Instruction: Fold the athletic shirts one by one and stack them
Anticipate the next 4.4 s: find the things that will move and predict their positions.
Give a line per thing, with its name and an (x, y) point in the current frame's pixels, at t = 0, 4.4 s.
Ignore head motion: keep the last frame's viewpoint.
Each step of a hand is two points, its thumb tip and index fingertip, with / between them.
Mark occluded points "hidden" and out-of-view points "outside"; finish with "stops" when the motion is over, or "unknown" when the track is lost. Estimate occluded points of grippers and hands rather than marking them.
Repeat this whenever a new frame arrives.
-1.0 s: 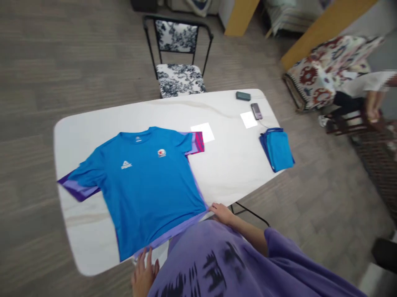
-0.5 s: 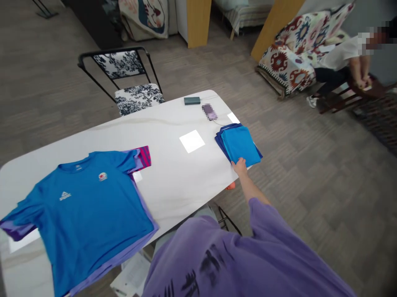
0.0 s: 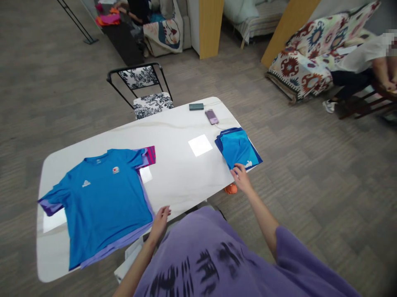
blue T-shirt with white Peak logo: (236, 148) outside
right hand: (231, 171)/(231, 173) outside

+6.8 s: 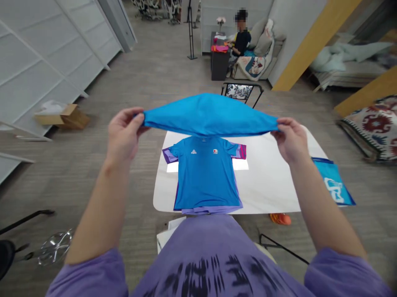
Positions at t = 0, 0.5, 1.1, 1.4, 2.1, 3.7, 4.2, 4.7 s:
blue T-shirt with white Peak logo: (208, 116) (206, 168) (207, 172) (207, 172) (206, 173) (199, 173) stops
turquoise T-shirt with green logo: (332, 183) (332, 183) (332, 183) (332, 183) (332, 183) (332, 183) (333, 181) (339, 179)
left hand: (145, 116)/(142, 112) (179, 195)/(177, 196) (179, 211)/(174, 217) (185, 214)/(179, 224) (181, 144)/(178, 143) unknown
right hand: (276, 124)/(279, 122) (236, 197)/(236, 196) (241, 182)/(242, 183) unknown

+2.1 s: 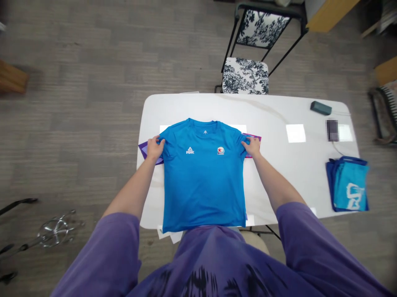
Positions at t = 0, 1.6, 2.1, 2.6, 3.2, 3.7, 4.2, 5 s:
blue T-shirt with white Peak logo: (203, 173) (195, 175) stops
turquoise T-shirt with green logo: (350, 186) (350, 186) (355, 186) (370, 191) (315, 207) (283, 214) outside outside
right hand: (243, 141)/(246, 138) (275, 238)/(276, 238) (362, 204)/(363, 202) (389, 220)/(381, 219) (386, 284)/(361, 264) outside/(333, 241) outside outside

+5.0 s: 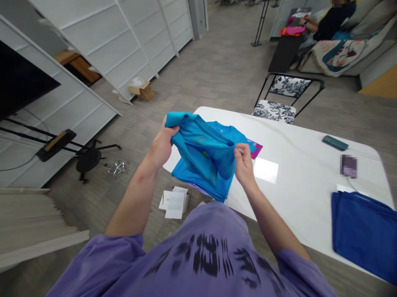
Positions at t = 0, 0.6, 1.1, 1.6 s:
turquoise T-shirt with green logo: (203, 153) (235, 165) (181, 187) (182, 169)
left hand: (177, 125)/(182, 123) (188, 155)/(194, 155) (87, 183)/(95, 181) (134, 115)/(132, 118)
right hand: (235, 149)/(233, 149) (280, 133)/(270, 119) (272, 199)/(272, 195) (255, 143)/(255, 143)

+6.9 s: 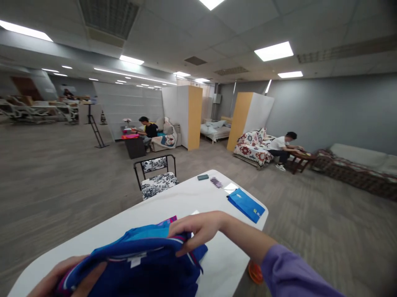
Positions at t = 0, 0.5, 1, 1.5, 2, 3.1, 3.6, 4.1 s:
dark blue polo with striped trim: (143, 272) (165, 266) (125, 275) hidden outside outside outside outside
blue Yantai Marathon T-shirt: (246, 205) (246, 205) (246, 205) (246, 205) (246, 205) (246, 205) (246, 205) (254, 177)
right hand: (179, 265)/(167, 243) (181, 207)/(184, 203) (195, 190)/(194, 189) (210, 224)/(195, 219) (119, 200)/(131, 196) outside (234, 221)/(234, 223) (250, 207)/(251, 210)

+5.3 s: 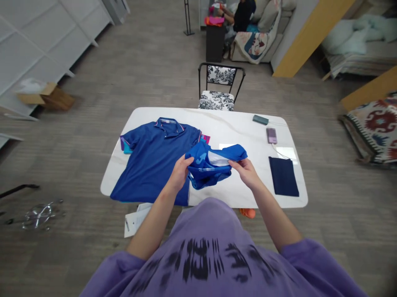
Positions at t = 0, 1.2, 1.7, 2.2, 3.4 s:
blue Yantai Marathon T-shirt: (211, 165) (109, 180) (37, 213) (64, 170) (144, 156)
left hand: (195, 158)/(197, 158) (63, 174)/(71, 178) outside unknown
right hand: (228, 161)/(226, 160) (133, 175)/(134, 158) (119, 177)/(121, 178) (91, 134)/(107, 137) (157, 191)/(158, 191)

